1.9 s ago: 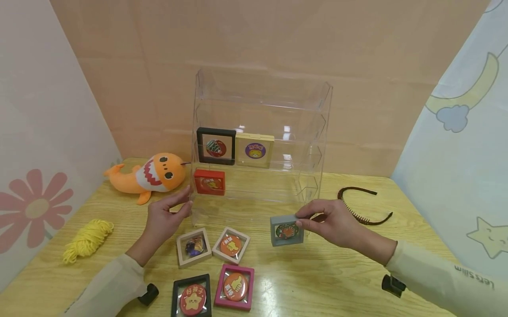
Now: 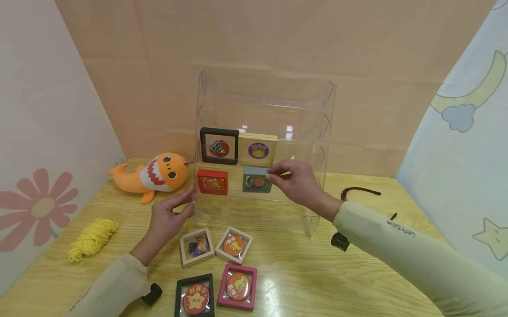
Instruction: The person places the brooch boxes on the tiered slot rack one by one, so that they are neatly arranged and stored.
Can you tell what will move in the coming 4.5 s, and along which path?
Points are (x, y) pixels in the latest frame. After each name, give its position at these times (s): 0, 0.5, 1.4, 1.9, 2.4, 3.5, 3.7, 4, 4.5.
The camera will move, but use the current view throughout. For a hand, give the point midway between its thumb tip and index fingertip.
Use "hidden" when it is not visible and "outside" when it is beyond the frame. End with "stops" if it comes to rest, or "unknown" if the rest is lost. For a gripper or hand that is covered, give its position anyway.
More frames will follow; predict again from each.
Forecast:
gray brooch box: (257, 180) (250, 183) (244, 184) stops
right hand: (271, 176) (263, 180) (255, 183) (253, 183) (253, 183) (259, 193) (255, 202) (249, 219) (248, 237)

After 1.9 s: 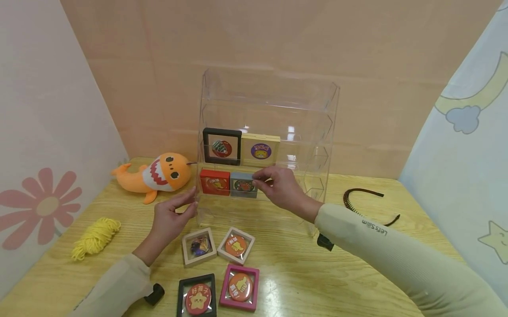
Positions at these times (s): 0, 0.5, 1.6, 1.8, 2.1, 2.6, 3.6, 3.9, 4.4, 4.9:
right hand: (256, 183) (256, 184) (261, 194) (257, 203) (251, 220) (250, 238) (249, 251) (250, 254) (250, 255) (251, 247)

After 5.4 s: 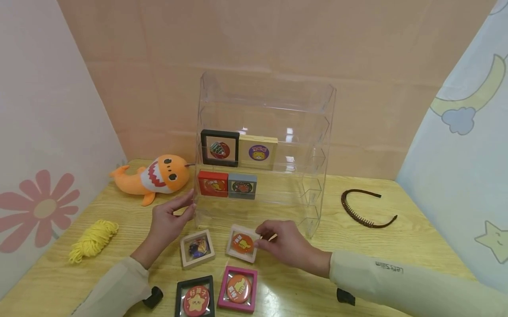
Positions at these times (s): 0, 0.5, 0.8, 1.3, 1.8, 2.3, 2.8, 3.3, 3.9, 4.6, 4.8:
white brooch box with orange badge: (243, 244) (255, 240) (263, 234) (273, 216) (278, 196) (277, 186) (274, 184) (271, 187) stops
right hand: (257, 245) (268, 240) (277, 234) (291, 217) (297, 197) (295, 184) (290, 181) (287, 185) stops

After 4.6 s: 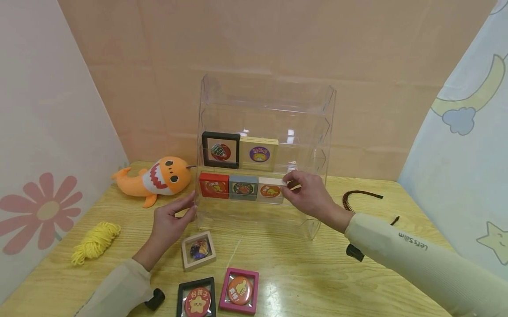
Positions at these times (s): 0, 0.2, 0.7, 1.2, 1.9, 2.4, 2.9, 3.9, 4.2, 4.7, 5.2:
pink brooch box: (240, 291) (240, 291) (240, 291) (240, 291) (240, 291) (240, 291) (240, 290) (255, 287) (262, 282) (272, 275) (285, 253)
right hand: (286, 188) (287, 188) (290, 191) (272, 229) (255, 283) (250, 292) (250, 293) (265, 284) (272, 280) (283, 275) (298, 255)

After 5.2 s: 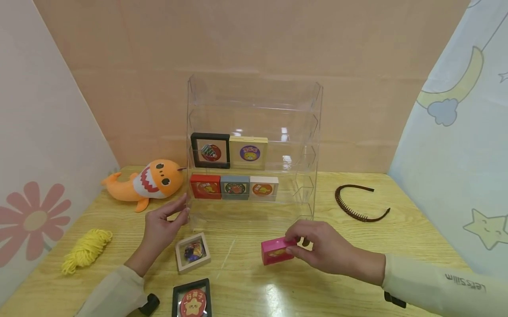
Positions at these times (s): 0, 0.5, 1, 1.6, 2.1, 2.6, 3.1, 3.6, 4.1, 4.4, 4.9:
pink brooch box: (278, 251) (292, 215) (297, 194) (300, 175) (297, 179) (295, 181) (292, 185) (291, 189) stops
right hand: (291, 252) (310, 216) (315, 194) (319, 175) (312, 177) (309, 179) (305, 184) stops

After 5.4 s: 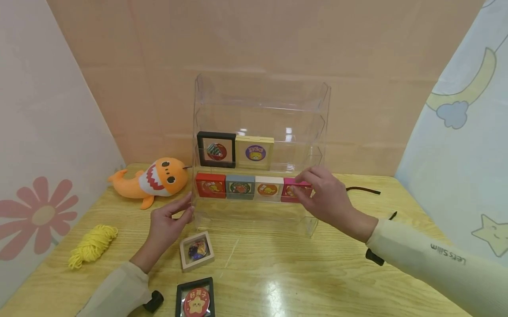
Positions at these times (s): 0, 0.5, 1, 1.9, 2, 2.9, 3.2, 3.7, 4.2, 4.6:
beige brooch box with blue badge: (197, 251) (197, 251) (197, 251) (197, 251) (197, 251) (199, 251) (199, 251) (200, 254) (203, 252) (210, 240)
right hand: (298, 190) (259, 221) (230, 242) (207, 242) (207, 242) (211, 248) (212, 250) (214, 254) (217, 252) (222, 240)

